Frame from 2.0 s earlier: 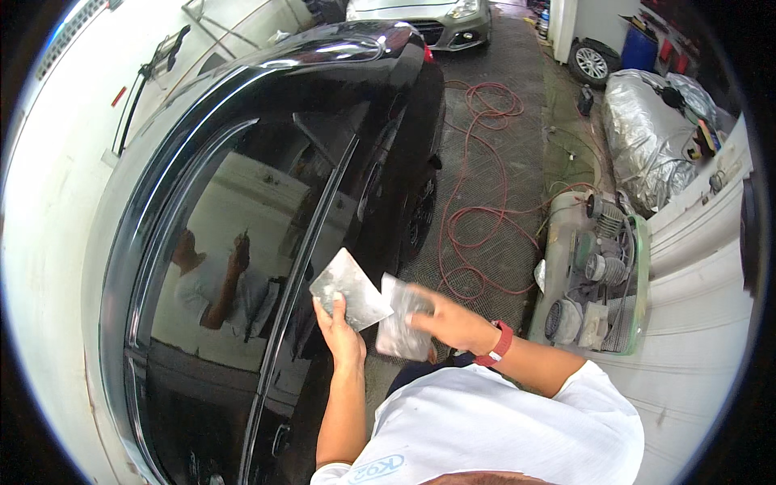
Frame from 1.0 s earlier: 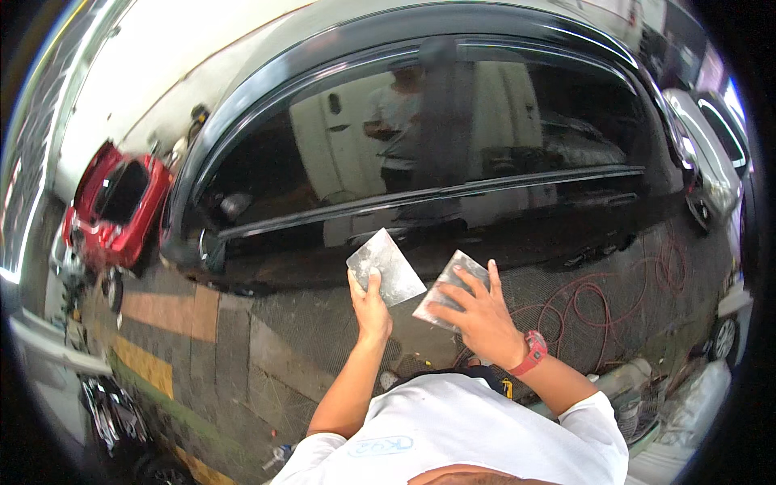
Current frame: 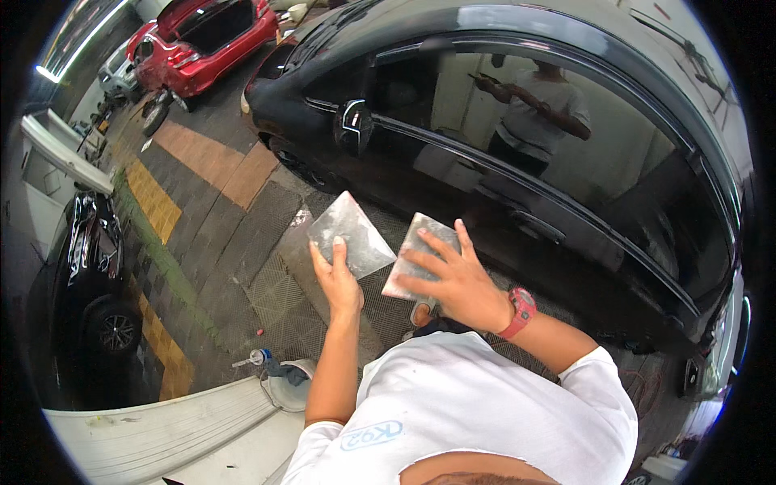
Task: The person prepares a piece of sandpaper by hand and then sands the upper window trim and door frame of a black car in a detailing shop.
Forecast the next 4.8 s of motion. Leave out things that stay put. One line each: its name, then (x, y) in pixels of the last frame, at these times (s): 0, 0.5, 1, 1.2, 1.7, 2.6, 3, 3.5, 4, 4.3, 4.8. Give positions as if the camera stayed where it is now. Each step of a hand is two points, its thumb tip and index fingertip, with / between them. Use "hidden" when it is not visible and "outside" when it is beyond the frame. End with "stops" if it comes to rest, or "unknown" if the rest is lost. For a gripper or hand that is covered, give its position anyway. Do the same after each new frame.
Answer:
square metal putty spreader: (350, 236) (378, 198) (398, 200) (390, 180) (348, 164) (352, 160) (375, 183) (370, 165) (386, 198) (369, 166) (372, 195)
square metal putty spreader: (421, 258) (421, 205) (460, 193) (440, 219) (376, 205) (393, 212) (417, 202) (374, 238) (424, 216) (420, 210) (430, 224)
left hand: (336, 238)/(329, 226) (362, 192)/(355, 185) (392, 185)/(393, 180) (379, 167)/(388, 163) (342, 156)/(345, 149) (342, 147)/(346, 136) (364, 171)/(376, 158) (357, 156)/(368, 146) (378, 187)/(393, 184) (357, 156)/(369, 149) (367, 181)/(384, 175)
right hand: (434, 298)/(399, 285) (423, 217)/(406, 189) (471, 185)/(464, 175) (441, 225)/(444, 208) (359, 229)/(342, 203) (362, 222)/(358, 208) (412, 226)/(412, 191) (383, 231)/(398, 208) (434, 213)/(437, 200) (431, 212)/(435, 197) (434, 215)/(441, 204)

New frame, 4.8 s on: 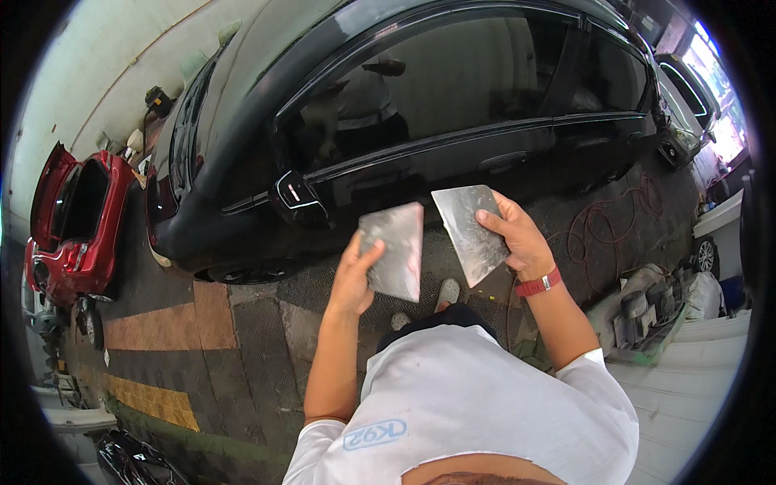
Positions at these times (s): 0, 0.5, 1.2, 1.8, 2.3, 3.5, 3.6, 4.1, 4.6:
square metal putty spreader: (392, 250) (394, 229) (371, 220) (397, 230) (366, 211) (401, 250) (392, 248) (377, 233) (372, 234)
square metal putty spreader: (472, 232) (441, 220) (432, 191) (437, 182) (407, 224) (464, 246) (466, 242) (428, 235) (427, 235)
left hand: (381, 242)/(383, 224) (386, 232)/(379, 213) (360, 221)/(351, 204) (386, 221)/(384, 207) (354, 214)/(352, 199) (391, 242)/(390, 221) (382, 242)/(383, 220) (371, 234)/(366, 218) (358, 234)/(357, 216)
right hand: (473, 222)/(461, 209) (442, 249)/(415, 232) (447, 226)/(415, 205) (448, 213)/(416, 194) (425, 253)/(397, 235) (464, 234)/(461, 220) (469, 233)/(468, 214) (432, 266)/(402, 254) (438, 259)/(415, 235)

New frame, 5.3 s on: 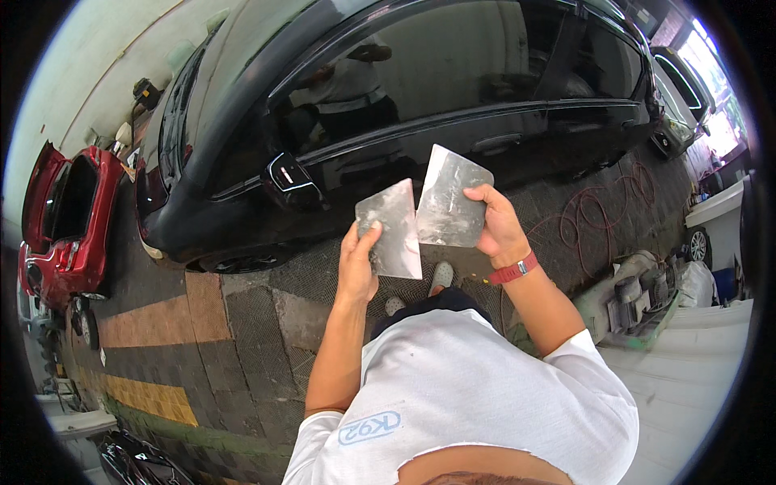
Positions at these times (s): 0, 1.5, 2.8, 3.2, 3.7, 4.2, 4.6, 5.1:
square metal putty spreader: (389, 229) (396, 226) (404, 202) (456, 177) (492, 179) (433, 131) (365, 81) (376, 136)
square metal putty spreader: (453, 198) (437, 205) (477, 213) (511, 179) (527, 171) (480, 130) (435, 71) (481, 42)
left hand: (376, 225)/(382, 212) (380, 217)/(378, 202) (390, 205)/(377, 197) (448, 174)/(437, 161) (493, 177)/(480, 169) (424, 126)/(410, 115) (354, 80)/(350, 79) (367, 126)/(372, 118)
right hand: (467, 190)/(449, 181) (459, 222)/(429, 194) (489, 238)/(459, 230) (522, 204)/(507, 174) (529, 201)/(512, 186) (490, 159)/(470, 132) (443, 97)/(411, 81) (523, 30)/(495, 22)

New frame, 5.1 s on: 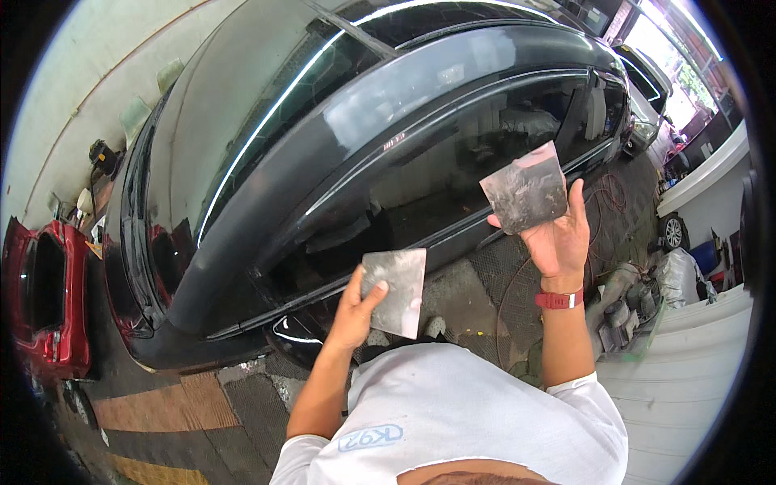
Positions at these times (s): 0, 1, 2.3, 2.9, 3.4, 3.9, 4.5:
square metal putty spreader: (525, 188) (418, 105) (399, 93) (452, 95) (438, 104) (419, 91) (451, 89)
right hand: (580, 182)/(542, 154) (400, 141)/(387, 116) (382, 124)/(372, 104) (429, 121)/(424, 94) (418, 132)/(413, 108) (397, 119)/(391, 98) (428, 121)/(424, 92)

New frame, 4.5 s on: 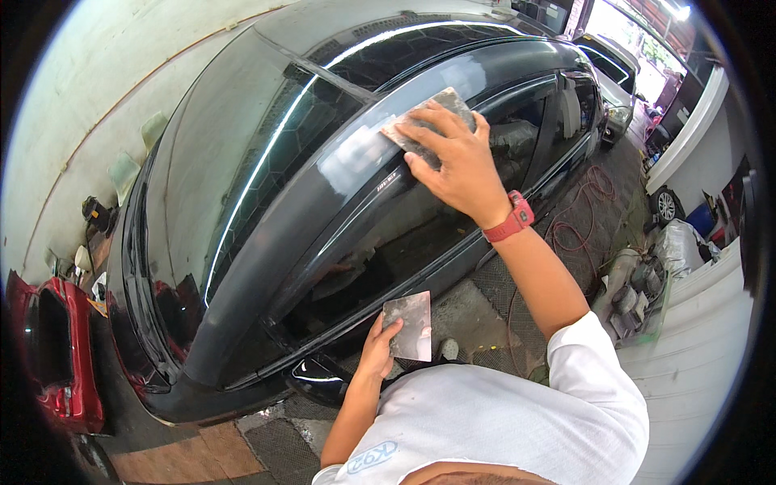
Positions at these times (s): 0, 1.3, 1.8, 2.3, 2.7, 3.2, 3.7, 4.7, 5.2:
square metal putty spreader: (407, 325) (406, 325) (407, 326) (406, 325) (349, 249) (345, 254) (394, 335) stops
square metal putty spreader: (430, 125) (419, 148) (435, 113) (431, 158) (432, 271) (455, 233) (436, 131) (424, 140) (432, 118)
left hand: (401, 321)/(401, 306) (399, 321)/(397, 307) (399, 321)/(399, 307) (395, 319)/(391, 303) (332, 260)/(312, 241) (332, 272)/(295, 258) (389, 331)/(383, 314) stops
right hand: (414, 159)/(406, 131) (404, 186)/(394, 157) (417, 141)/(411, 117) (419, 195)/(407, 166) (450, 308)/(424, 275) (453, 279)/(433, 255) (419, 167)/(407, 138) (407, 172)/(395, 148) (414, 148)/(405, 126)

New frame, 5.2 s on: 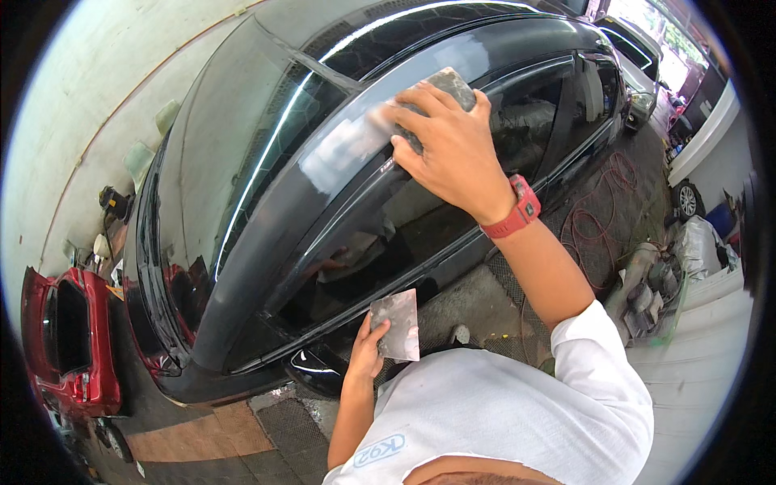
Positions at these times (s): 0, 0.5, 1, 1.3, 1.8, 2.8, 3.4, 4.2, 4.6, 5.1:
square metal putty spreader: (395, 324) (394, 325) (393, 324) (394, 324) (392, 323) (391, 325) (390, 324) (362, 235) (362, 240) (366, 346)
square metal putty spreader: (423, 107) (438, 134) (451, 113) (456, 95) (461, 108) (453, 98) (455, 93) (452, 246) (464, 223) (503, 77)
left hand: (388, 322)/(385, 304) (387, 321)/(385, 304) (387, 322)/(385, 304) (387, 322)/(386, 305) (386, 321)/(385, 305) (386, 322)/(385, 306) (385, 323)/(384, 307) (347, 244)/(331, 223) (350, 256)/(316, 240) (359, 345)/(345, 325)
right hand: (404, 141)/(393, 117) (425, 169)/(410, 139) (439, 145)/(427, 117) (439, 122)/(430, 98) (442, 138)/(432, 108) (434, 129)/(426, 104) (436, 124)/(427, 98) (461, 293)/(439, 266) (462, 274)/(440, 257) (488, 98)/(477, 75)

